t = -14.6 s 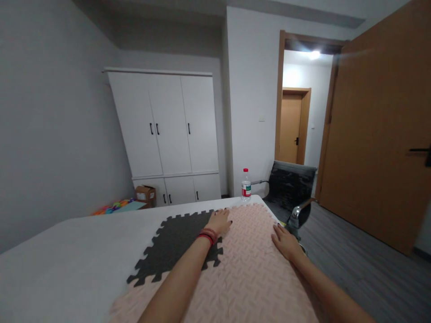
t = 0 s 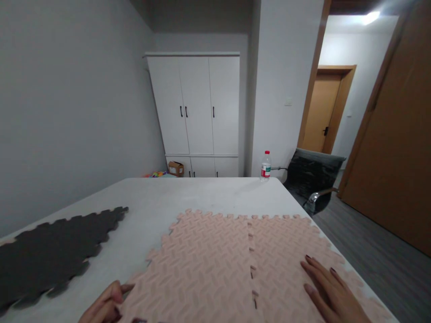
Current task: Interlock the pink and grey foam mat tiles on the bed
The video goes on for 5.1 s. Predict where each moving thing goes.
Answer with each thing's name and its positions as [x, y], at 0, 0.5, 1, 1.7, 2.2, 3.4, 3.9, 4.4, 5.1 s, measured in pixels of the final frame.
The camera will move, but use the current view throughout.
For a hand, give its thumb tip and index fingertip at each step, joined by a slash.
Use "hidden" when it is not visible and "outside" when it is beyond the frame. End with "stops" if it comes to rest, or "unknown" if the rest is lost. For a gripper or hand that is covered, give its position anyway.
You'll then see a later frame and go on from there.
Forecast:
grey foam mat tile: [54, 251] [54, 251] [54, 251] [54, 251] [54, 251] hidden [233, 163] [267, 196] [269, 197]
pink foam mat tile: hidden hidden [195, 265] [199, 257] stops
right hand: [307, 289]/[301, 264] [308, 291]/[301, 264] [308, 290]/[301, 265] [232, 227]/[234, 215] [230, 230]/[236, 218] [237, 222]/[237, 213] [302, 181]/[293, 181] [295, 208]/[296, 204] [296, 208]/[299, 208]

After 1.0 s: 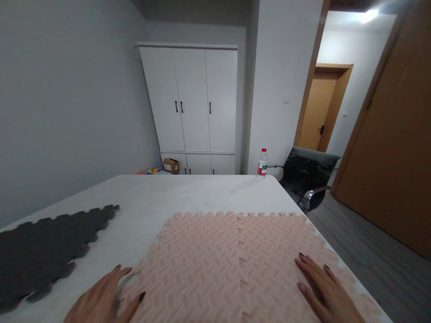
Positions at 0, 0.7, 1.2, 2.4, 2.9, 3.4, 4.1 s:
grey foam mat tile: [48, 249] [48, 249] [48, 249] hidden [229, 161] [263, 194] [265, 196]
pink foam mat tile: [189, 265] [193, 257] stops
left hand: [145, 292]/[141, 269] [231, 303]/[243, 273] [242, 303]/[247, 273] unknown
right hand: [302, 289]/[296, 264] [227, 226]/[229, 214] [225, 229]/[231, 216] [232, 221]/[233, 212] [298, 179]/[290, 180] [291, 206]/[292, 203] [292, 206]/[295, 207]

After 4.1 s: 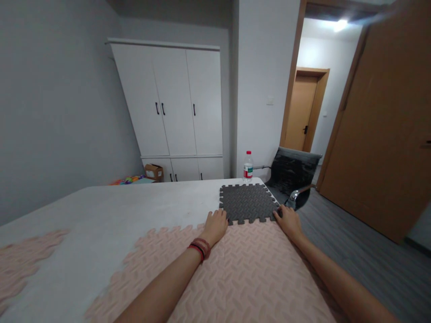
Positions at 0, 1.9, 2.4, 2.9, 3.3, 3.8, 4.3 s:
pink foam mat tile: [24, 258] [24, 258] [26, 234] [28, 211] [194, 200] [192, 207] [189, 208]
left hand: [228, 220]/[226, 216] [189, 239]/[194, 232] unknown
right hand: [276, 212]/[279, 212] [257, 221]/[276, 209] [257, 220]/[276, 209] [254, 219]/[270, 206] [223, 196]/[224, 196] [212, 210]/[217, 207] [210, 214]/[216, 207]

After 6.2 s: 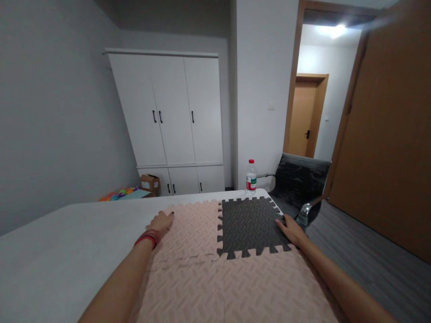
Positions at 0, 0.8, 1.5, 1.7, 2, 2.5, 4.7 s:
grey foam mat tile: [251, 225] [250, 224] [250, 225] [251, 225] [251, 224] [251, 225] [246, 256]
pink foam mat tile: [273, 289] [273, 289] [273, 289] [273, 289] [273, 289] [273, 289] outside
left hand: [177, 213]/[171, 212] [220, 217]/[219, 210] [218, 234]/[222, 221] [215, 247]/[220, 232] [213, 249]/[217, 230] [179, 247]/[185, 230] outside
right hand: [277, 220]/[281, 216] [278, 219]/[281, 216] [279, 219]/[282, 219] [279, 220]/[283, 218] [280, 220]/[283, 217] [280, 219]/[282, 217] outside

